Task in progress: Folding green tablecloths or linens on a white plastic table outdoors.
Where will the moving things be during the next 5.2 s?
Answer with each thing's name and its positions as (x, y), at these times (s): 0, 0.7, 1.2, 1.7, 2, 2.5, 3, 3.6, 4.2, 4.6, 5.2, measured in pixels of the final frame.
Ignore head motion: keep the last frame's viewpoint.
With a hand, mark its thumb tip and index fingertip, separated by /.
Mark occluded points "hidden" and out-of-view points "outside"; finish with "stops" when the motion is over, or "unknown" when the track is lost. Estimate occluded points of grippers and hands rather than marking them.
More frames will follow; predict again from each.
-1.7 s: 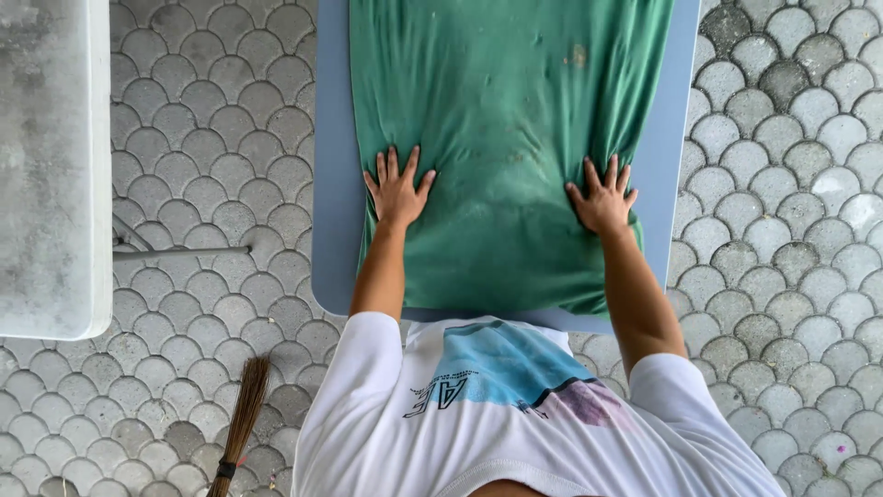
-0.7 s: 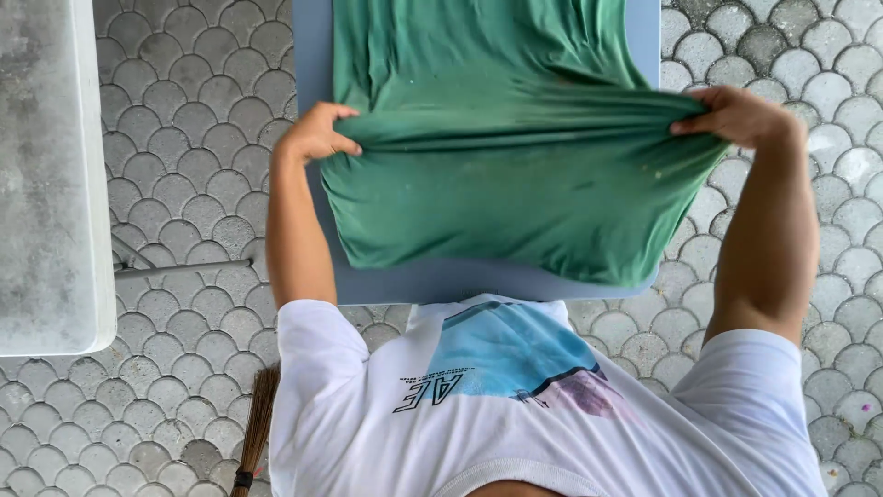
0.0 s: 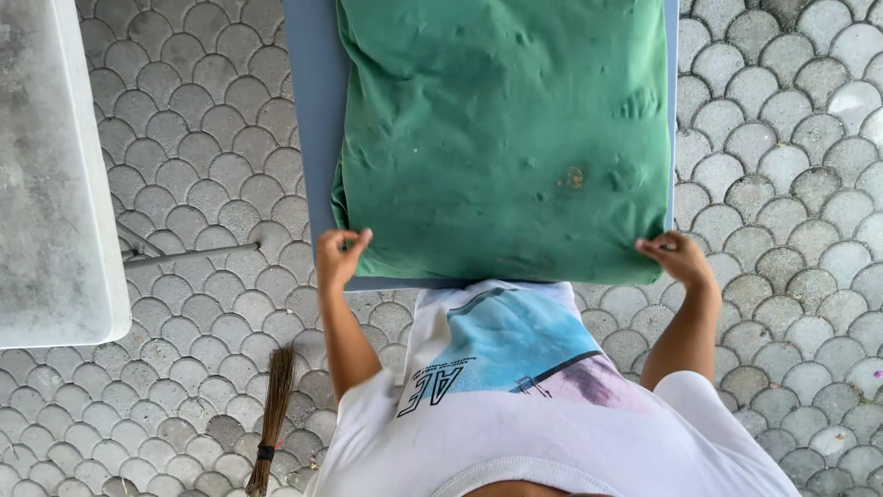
green tablecloth: (504, 138) (505, 112) (522, 75) (510, 51) (501, 81) (497, 97) (492, 87) (486, 94) (505, 18) (484, 76) (490, 90)
left hand: (373, 235)/(360, 240) (363, 197)/(359, 211) (365, 158)/(365, 167) (365, 210)/(371, 223) (350, 215)/(360, 229) (362, 170)/(342, 164) (403, 165)/(386, 139) (392, 214)/(399, 188) (321, 151)/(322, 136) (371, 238)/(352, 237) (323, 177)/(336, 190)
right hand: (635, 246)/(652, 243) (646, 160)/(665, 151) (637, 115)/(638, 117) (621, 185)/(627, 194) (639, 157)/(640, 169) (628, 163)/(657, 149) (591, 151)/(617, 126) (593, 214)/(595, 172) (699, 96)/(730, 68) (633, 221)/(649, 215) (664, 146)/(681, 157)

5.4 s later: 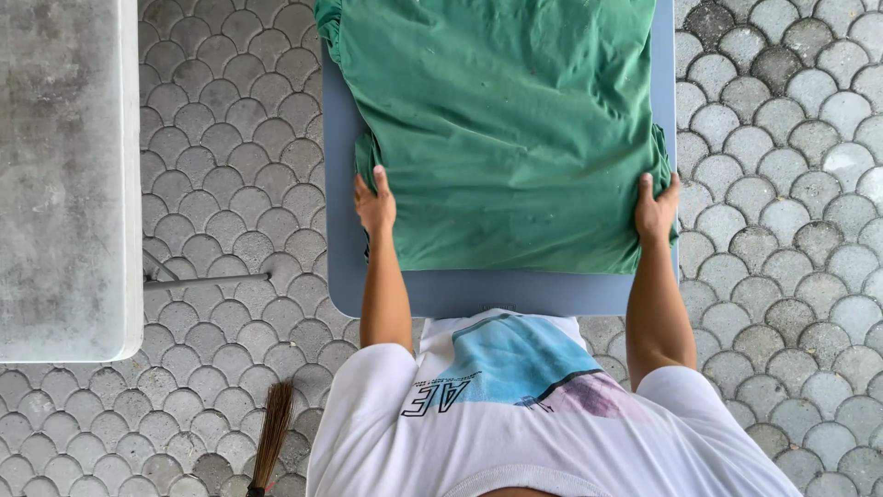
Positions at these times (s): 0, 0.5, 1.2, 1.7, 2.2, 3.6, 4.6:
green tablecloth: (504, 135) (501, 130) (501, 131) (500, 135) (502, 135) (513, 189) (514, 188)
left hand: (379, 167)/(363, 177) (376, 179)/(359, 171) (373, 215)/(369, 223) (372, 233)/(372, 232) (430, 181)/(417, 164) (396, 295)/(384, 293) (477, 149)/(470, 141)
right hand: (641, 173)/(665, 176) (657, 186)/(684, 183) (647, 215)/(654, 221) (644, 211)/(645, 213) (600, 195)/(617, 176) (646, 295)/(646, 279) (684, 145)/(678, 160)

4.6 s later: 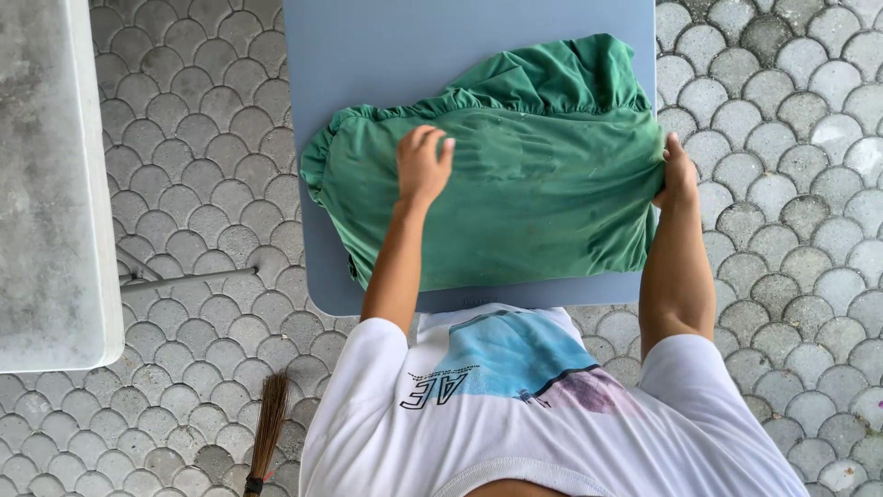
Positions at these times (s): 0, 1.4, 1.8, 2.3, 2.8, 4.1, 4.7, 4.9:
green tablecloth: (494, 179) (501, 218) (502, 220) (499, 215) (493, 233) (506, 221) stops
left hand: (450, 145)/(443, 136) (501, 198)/(498, 179) (500, 170)/(483, 154) (407, 160)/(383, 140) (381, 173)/(372, 189) (366, 201)/(364, 210) (387, 180)/(379, 192) (379, 182)/(362, 183)
right hand: (664, 132)/(659, 147) (628, 187)/(624, 164) (641, 189)/(642, 175) (603, 163)/(601, 144) (468, 162)/(490, 168) (662, 156)/(637, 174) (619, 140)/(630, 142) (627, 137)/(625, 156)

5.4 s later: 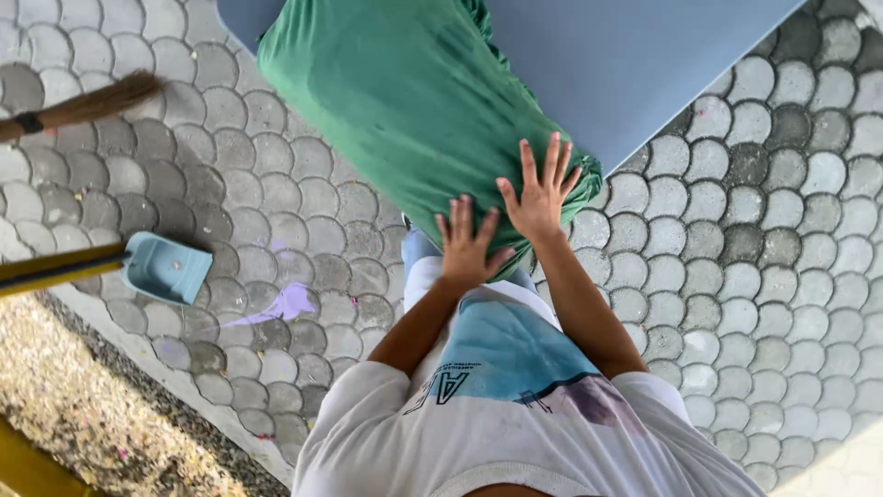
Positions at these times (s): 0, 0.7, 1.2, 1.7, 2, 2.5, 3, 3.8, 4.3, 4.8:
green tablecloth: (421, 117) (427, 109) (427, 109) (427, 101) (426, 112) outside (514, 92) (537, 114) stops
left hand: (501, 251)/(491, 214) (430, 132)/(398, 103) (409, 107)/(365, 94) (401, 141)/(385, 160) (385, 155)/(386, 158) (269, 23)/(281, 23) (459, 191)/(469, 200) (462, 180)/(442, 166) (495, 48)/(468, 30) (509, 34)/(480, 48)
right hand: (532, 176)/(547, 163) (472, 91)/(496, 39) (441, 86)/(449, 29) (465, 78)/(461, 51) (465, 79)/(455, 53) outside (609, 136)/(595, 107) (621, 140)/(622, 124) (553, 4)/outside (517, 16)/(527, 51)

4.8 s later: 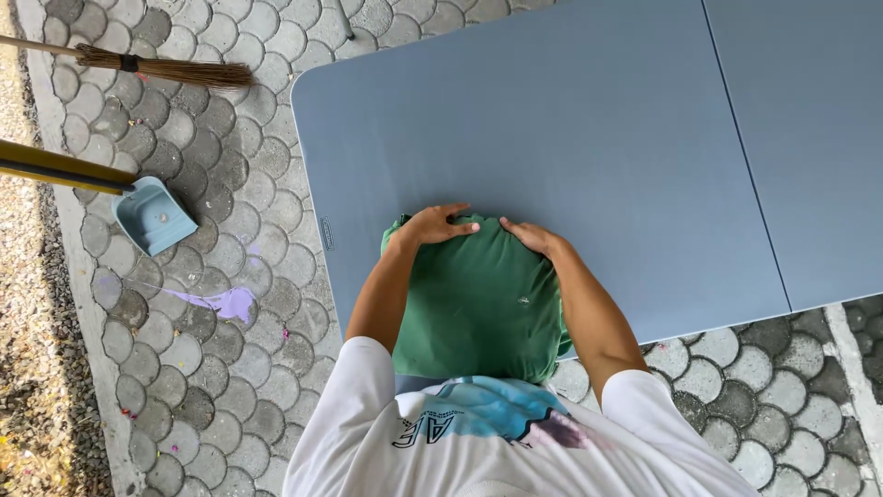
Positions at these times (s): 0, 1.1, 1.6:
green tablecloth: (480, 297) (408, 354) (425, 334)
left hand: (482, 229)/(468, 219) (354, 318)/(343, 302) (386, 258)/(388, 253)
right hand: (497, 219)/(503, 241) (473, 311)/(496, 288) (504, 325)/(516, 310)

